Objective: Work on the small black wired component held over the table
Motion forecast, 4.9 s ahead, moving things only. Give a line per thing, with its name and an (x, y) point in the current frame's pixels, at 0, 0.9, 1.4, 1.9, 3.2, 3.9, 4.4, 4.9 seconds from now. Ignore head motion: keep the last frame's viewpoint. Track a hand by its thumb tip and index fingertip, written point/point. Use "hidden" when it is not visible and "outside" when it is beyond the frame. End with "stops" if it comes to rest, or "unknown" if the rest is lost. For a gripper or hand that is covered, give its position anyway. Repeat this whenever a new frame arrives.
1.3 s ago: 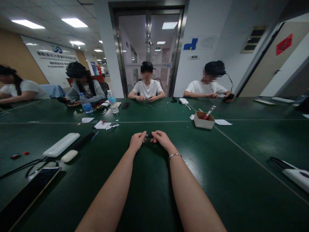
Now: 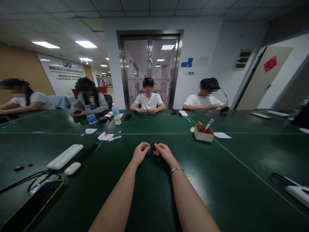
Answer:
left hand: (150, 147)/(150, 146) (149, 146)/(148, 151) (149, 146)/(147, 153) (148, 145)/(146, 155) (147, 143)/(148, 152) (149, 148)/(149, 146) (149, 145)/(149, 151) (148, 144)/(148, 151)

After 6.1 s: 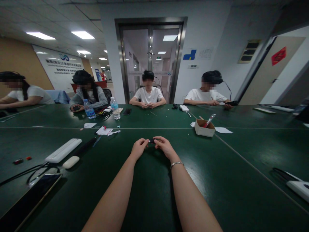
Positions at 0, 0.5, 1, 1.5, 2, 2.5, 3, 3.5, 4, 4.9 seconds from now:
left hand: (148, 140)/(148, 145) (149, 142)/(148, 142) (148, 140)/(148, 140) stops

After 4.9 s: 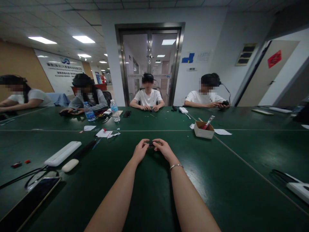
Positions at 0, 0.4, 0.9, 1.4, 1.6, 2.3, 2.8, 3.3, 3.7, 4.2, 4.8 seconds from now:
right hand: (152, 143)/(152, 141) (152, 143)/(152, 141) (152, 143)/(152, 141) (153, 142)/(152, 143) (153, 143)/(152, 140) (154, 141)/(152, 142) (154, 141)/(153, 139) (154, 148)/(154, 135) (153, 144)/(154, 137) (154, 144)/(154, 136) (155, 147)/(156, 134)

